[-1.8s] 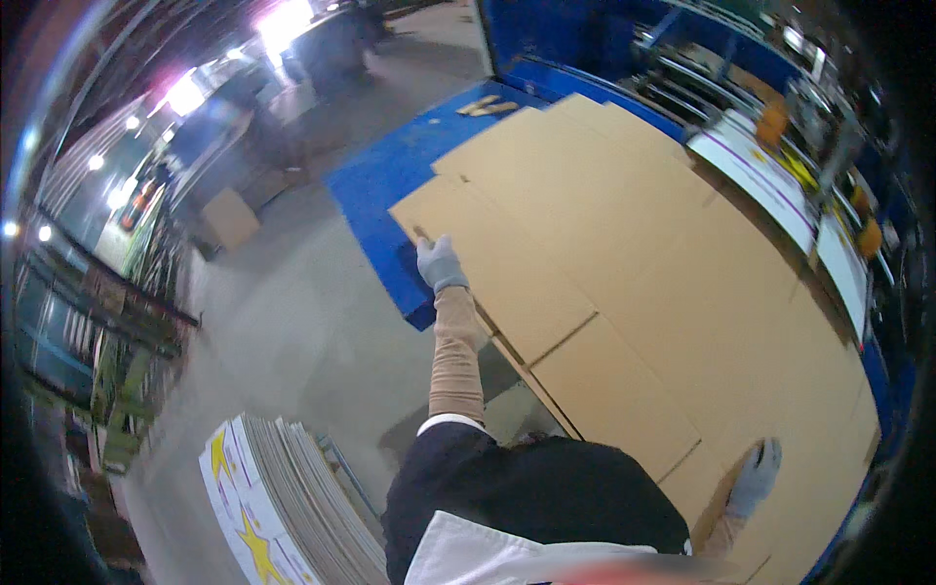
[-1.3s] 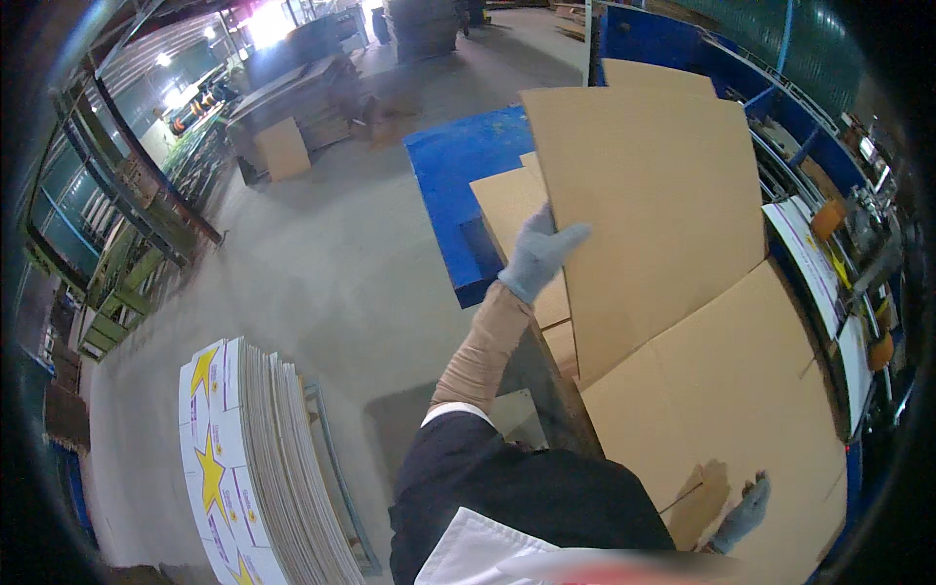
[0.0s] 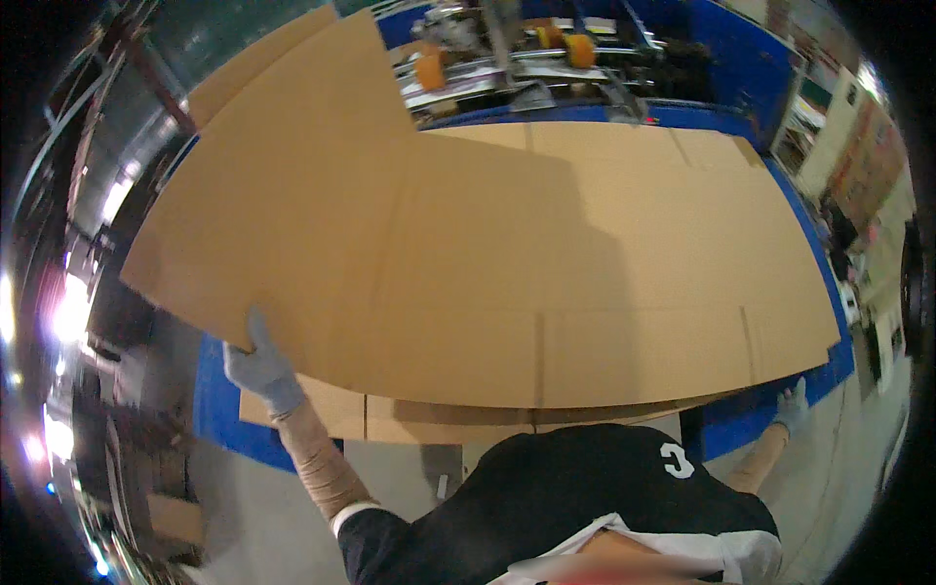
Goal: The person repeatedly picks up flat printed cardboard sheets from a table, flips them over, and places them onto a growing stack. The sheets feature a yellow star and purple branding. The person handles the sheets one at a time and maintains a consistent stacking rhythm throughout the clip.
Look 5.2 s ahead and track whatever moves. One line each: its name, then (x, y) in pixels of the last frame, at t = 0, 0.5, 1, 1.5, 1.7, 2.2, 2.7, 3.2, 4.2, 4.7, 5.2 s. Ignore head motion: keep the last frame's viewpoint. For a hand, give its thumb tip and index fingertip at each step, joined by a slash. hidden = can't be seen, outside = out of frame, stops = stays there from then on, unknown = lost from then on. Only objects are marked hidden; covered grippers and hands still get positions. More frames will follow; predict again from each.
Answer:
printed cardboard box sheet: (505, 263) (543, 257) (527, 250) (547, 251) (547, 240) (535, 230) (524, 187) (524, 187) (524, 187) hidden hidden
printed cardboard box sheet: (453, 424) (453, 424) (453, 424) (453, 424) (453, 424) (453, 424) (453, 424) (487, 423) (517, 527) (535, 489) (533, 539)
left hand: (254, 309)/(246, 308) (325, 339)/(316, 329) (335, 339)/(323, 324) (467, 365)/(488, 339) (467, 351)/(485, 328) (470, 340)/(487, 316) (425, 454)/(400, 432) (297, 483)/(285, 497) (444, 554)/(455, 550) (341, 507)/(331, 500) (322, 502)/(314, 491)
right hand: (802, 376)/(802, 380) (816, 336)/(823, 327) (732, 326)/(732, 295) (629, 351)/(614, 329) (630, 335)/(615, 316) (627, 322)/(612, 300) (629, 377)/(640, 357) (611, 465)/(615, 451) (597, 442)/(567, 435) (714, 477)/(727, 467) (769, 538)/(782, 522)

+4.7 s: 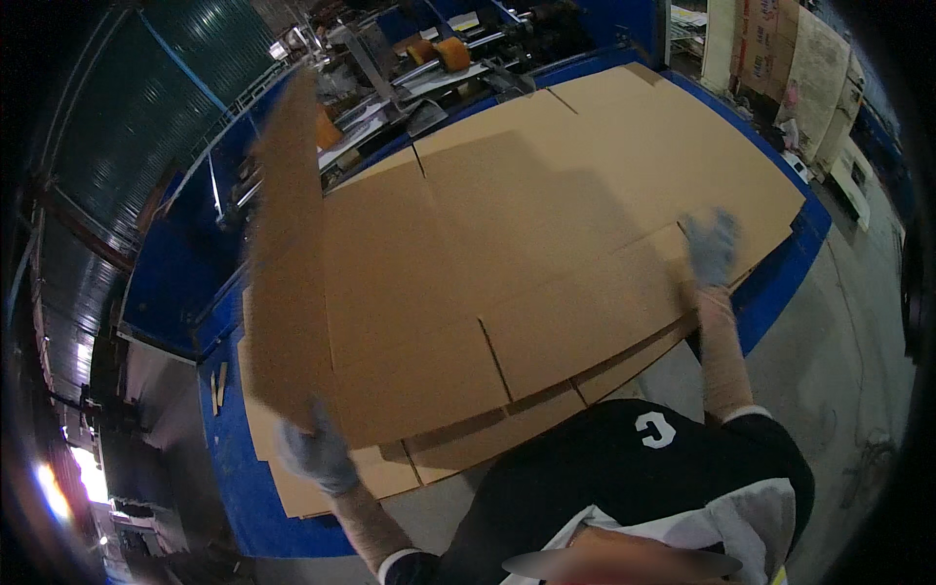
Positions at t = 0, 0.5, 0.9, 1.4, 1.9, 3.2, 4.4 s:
printed cardboard box sheet: (490, 263) (493, 262) (494, 255) (467, 208) (411, 142) (411, 142) hidden
printed cardboard box sheet: (453, 446) (453, 446) (453, 446) (453, 446) (453, 446) (530, 269) (513, 256)
left hand: (313, 403)/(299, 398) (301, 424)/(290, 415) (487, 376)/(496, 344) (444, 313)/(452, 283) (320, 439)/(299, 449) (478, 426)/(476, 403) (332, 438)/(312, 426)
right hand: (697, 223)/(703, 209) (797, 214)/(795, 198) (635, 260)/(616, 226) (557, 244)/(532, 228) (601, 211)/(599, 193) (558, 129)/(533, 172) (777, 232)/(779, 215)

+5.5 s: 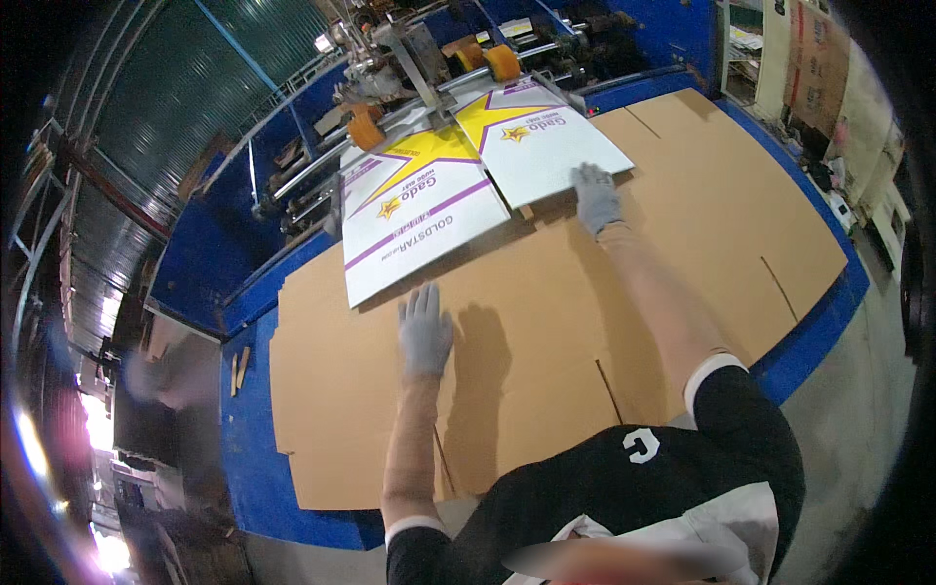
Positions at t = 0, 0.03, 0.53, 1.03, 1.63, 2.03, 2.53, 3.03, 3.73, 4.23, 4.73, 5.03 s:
printed cardboard box sheet: (468, 168) (468, 164) (441, 139) (441, 139) (441, 139) (441, 139) hidden hidden hidden hidden hidden hidden
printed cardboard box sheet: (534, 300) (534, 300) (534, 300) (492, 301) (535, 285) (540, 284) (503, 278) (523, 264) (518, 249) (472, 202) stops
printed cardboard box sheet: hidden hidden hidden hidden (552, 415) (552, 415) (552, 415) (552, 415) (552, 415) (552, 415) (507, 442) (522, 400)
left hand: (437, 303)/(426, 278) (433, 324)/(418, 301) (324, 469)/(320, 484) (297, 489)/(299, 477) (486, 419)/(488, 387) (490, 421)/(485, 381) (246, 375)/(244, 372) (388, 400)/(376, 368) (470, 364)/(481, 339) (388, 471)/(358, 468) (336, 532)/(338, 538) (351, 556)/(344, 544)
right hand: (574, 193)/(566, 177) (584, 193)/(580, 176) (681, 256)/(682, 240) (672, 245)/(671, 229) (566, 137)/(533, 168) (566, 153)/(539, 165) (800, 303)/(797, 297) (724, 239)/(735, 216) (608, 310)/(587, 291) (669, 354)/(672, 330) (778, 382)/(793, 373) (777, 383)/(791, 374)

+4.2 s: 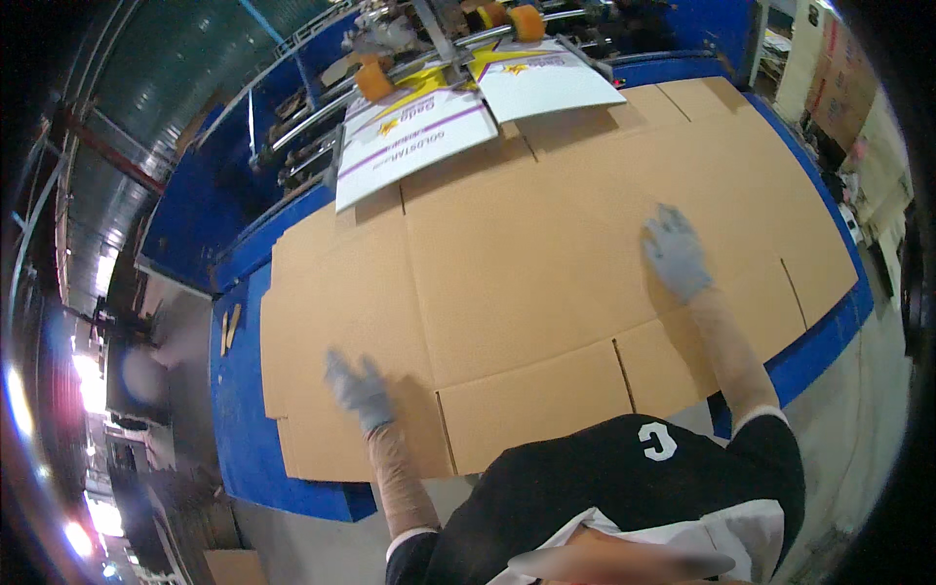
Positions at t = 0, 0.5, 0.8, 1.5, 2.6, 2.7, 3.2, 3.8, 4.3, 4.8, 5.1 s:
printed cardboard box sheet: (534, 278) (483, 303) (501, 288) (554, 262) (536, 251) (544, 242) (540, 242) (534, 231) (536, 223) (541, 222) (547, 223)
left hand: (362, 360)/(330, 355) (306, 441)/(309, 451) (318, 466)/(313, 454) (486, 407)/(510, 377) (324, 384)/(311, 373) (368, 376)/(357, 351) (489, 383)/(505, 358) (355, 264)/(342, 264) (328, 247)/(327, 249) (332, 240)/(329, 258) (343, 241)/(333, 251)
right hand: (654, 245)/(656, 221) (771, 296)/(786, 291) (770, 295)/(784, 291) (618, 147)/(597, 171) (817, 296)/(817, 281) (777, 250)/(783, 230) (652, 321)/(631, 298) (685, 130)/(677, 139) (647, 103)/(643, 117) (634, 112)/(651, 122) (627, 139)/(636, 131)

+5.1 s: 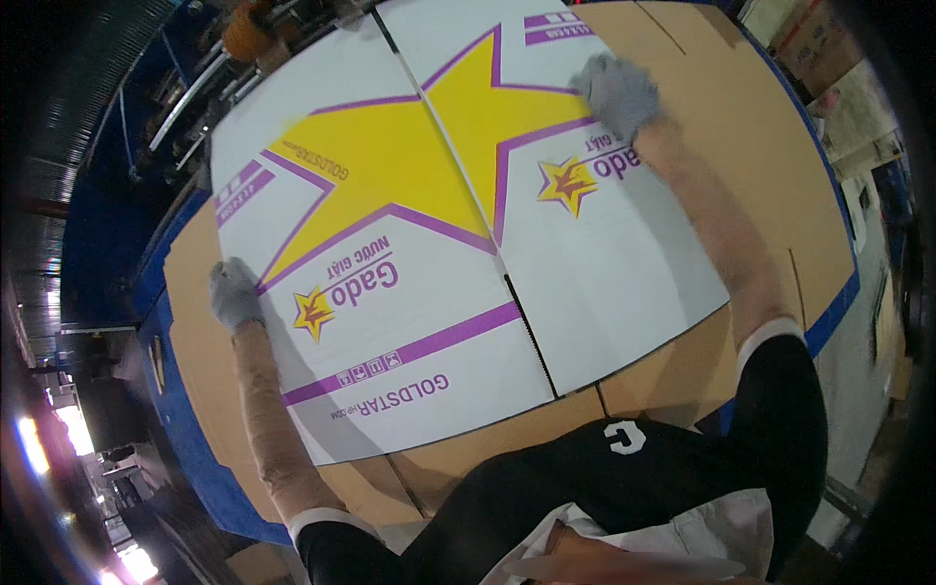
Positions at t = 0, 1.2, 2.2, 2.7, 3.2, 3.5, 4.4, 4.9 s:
printed cardboard box sheet: (475, 227) (387, 23) (387, 23) (387, 23) hidden hidden hidden hidden
printed cardboard box sheet: (731, 175) (731, 175) (551, 445) (533, 288) (499, 297) (513, 389) (527, 370) (312, 55)
left hand: (236, 260)/(230, 268) (295, 416)/(266, 430) (299, 575)/(281, 558) (483, 504)/(488, 494) (286, 516)/(267, 513) (249, 525)/(234, 521) (438, 431)/(452, 406) (411, 342)/(396, 311)
right hand: (588, 90)/(600, 77) (626, 264)/(638, 242) (662, 398)/(645, 356) (691, 186)/(594, 160) (814, 308)/(814, 305) (823, 346)/(818, 323) (641, 364)/(626, 356) (584, 147)/(588, 112)

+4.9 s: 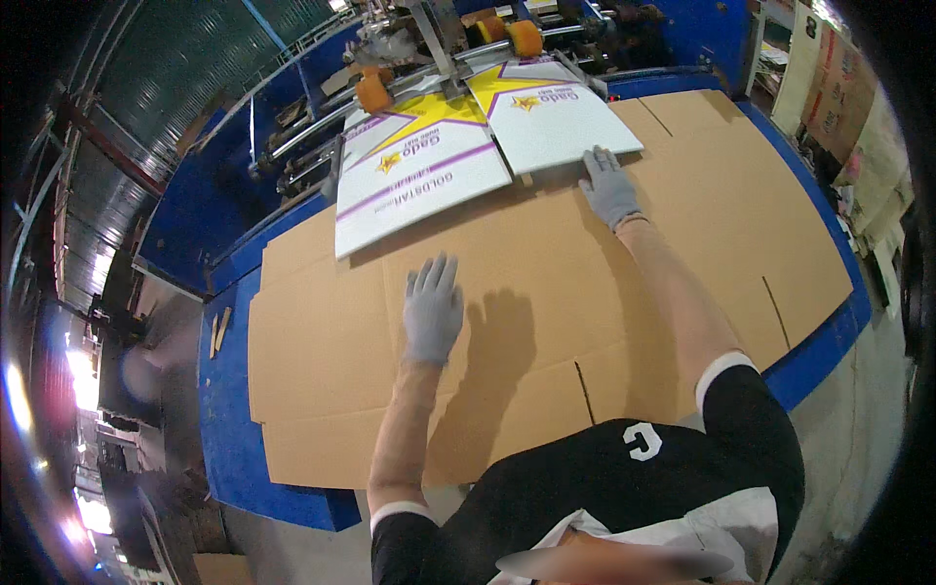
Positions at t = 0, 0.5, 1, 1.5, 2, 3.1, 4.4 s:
printed cardboard box sheet: (534, 292) (534, 292) (459, 292) (483, 280) (499, 245) (516, 234) (480, 303)
printed cardboard box sheet: hidden hidden hidden hidden (477, 413) (477, 413) (513, 445)
left hand: (449, 292)/(443, 261) (325, 433)/(298, 445) (284, 464)/(282, 458) (237, 434)/(213, 415) (286, 373)/(281, 363) (440, 338)/(459, 314) (325, 566)/(318, 557)
right hand: (584, 179)/(584, 155) (643, 245)/(640, 231) (648, 253)/(646, 241) (813, 292)/(811, 288) (793, 252)/(804, 236) (595, 297)/(581, 271) (614, 439)/(616, 424)

